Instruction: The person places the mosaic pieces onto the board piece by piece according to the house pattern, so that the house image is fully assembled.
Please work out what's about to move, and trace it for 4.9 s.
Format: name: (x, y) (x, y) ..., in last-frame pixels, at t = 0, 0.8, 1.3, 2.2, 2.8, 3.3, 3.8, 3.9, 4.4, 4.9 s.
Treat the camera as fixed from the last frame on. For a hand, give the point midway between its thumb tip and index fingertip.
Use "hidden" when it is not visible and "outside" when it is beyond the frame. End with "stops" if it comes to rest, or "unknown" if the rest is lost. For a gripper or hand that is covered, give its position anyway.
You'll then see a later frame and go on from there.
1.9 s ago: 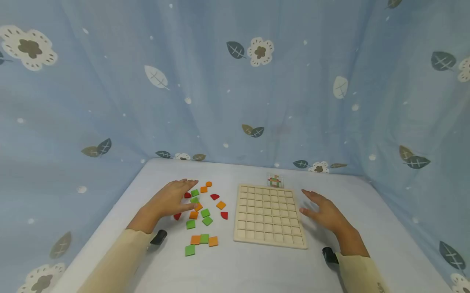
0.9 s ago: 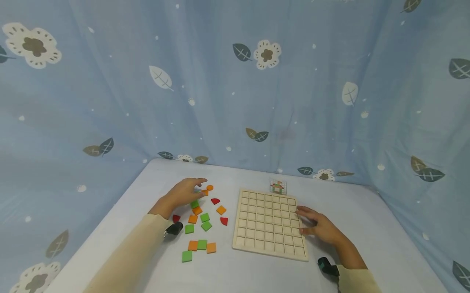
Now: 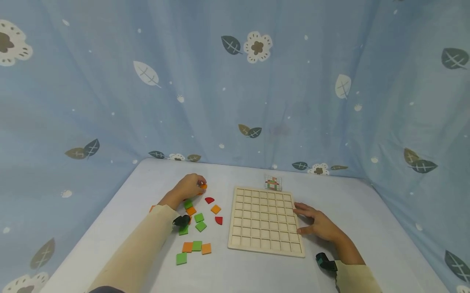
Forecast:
orange round mosaic piece: (204, 186) (210, 184) (226, 184) (255, 189) (267, 192) (272, 193) stops
left hand: (203, 188) (207, 186) (225, 188) (256, 190) (269, 195) (272, 195) stops

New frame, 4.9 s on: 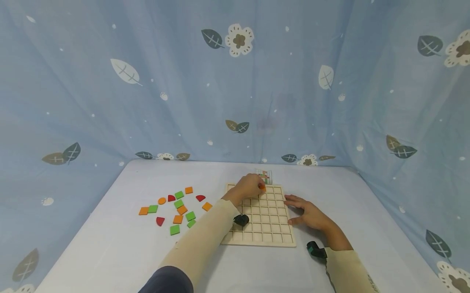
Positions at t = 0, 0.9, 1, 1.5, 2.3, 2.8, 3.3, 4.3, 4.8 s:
left hand: (264, 191) (247, 187) (245, 187) (230, 191) (211, 193) (197, 198) (180, 202) (160, 203) (161, 204)

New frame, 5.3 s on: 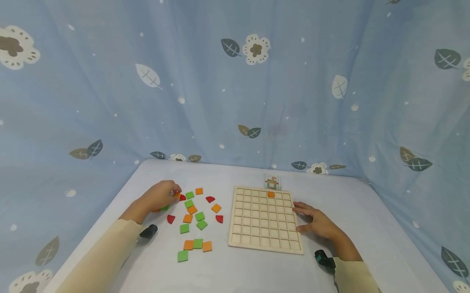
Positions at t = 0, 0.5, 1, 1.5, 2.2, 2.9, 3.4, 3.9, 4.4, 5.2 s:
orange round mosaic piece: (177, 193) (188, 191) (204, 189) (216, 187) (230, 189) (245, 189) (254, 190) (260, 190) (262, 190) (263, 192)
left hand: (176, 198) (188, 195) (205, 192) (216, 191) (230, 193) (247, 193) (256, 194) (262, 195) (264, 195) (266, 198)

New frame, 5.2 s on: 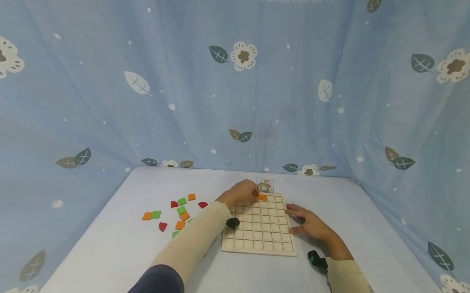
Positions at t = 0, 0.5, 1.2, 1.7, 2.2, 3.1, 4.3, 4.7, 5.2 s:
left hand: (258, 200) (257, 201) (241, 199) (228, 199) (213, 199) (197, 197) (190, 200) (191, 200) (196, 200)

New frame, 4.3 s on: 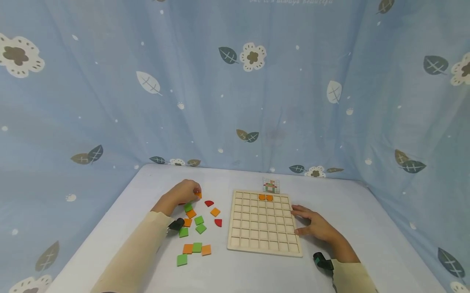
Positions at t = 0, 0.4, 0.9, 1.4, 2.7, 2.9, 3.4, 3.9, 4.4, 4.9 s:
orange square mosaic piece: (199, 195) (199, 194) (203, 194) (215, 191) (239, 193) (243, 195) (249, 197) (257, 199) (260, 200) (262, 202)
left hand: (197, 199) (197, 198) (203, 199) (214, 194) (239, 197) (243, 199) (250, 200) (258, 203) (261, 204) (263, 205)

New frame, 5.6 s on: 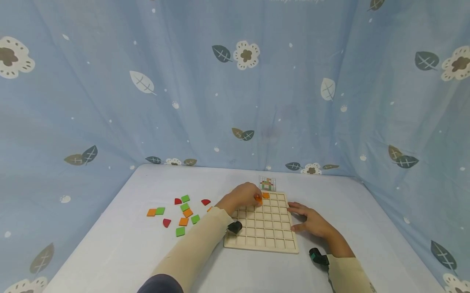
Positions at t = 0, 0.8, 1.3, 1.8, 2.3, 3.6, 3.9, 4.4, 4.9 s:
left hand: (261, 204) (260, 205) (257, 203) (245, 202) (234, 200) (206, 203) stops

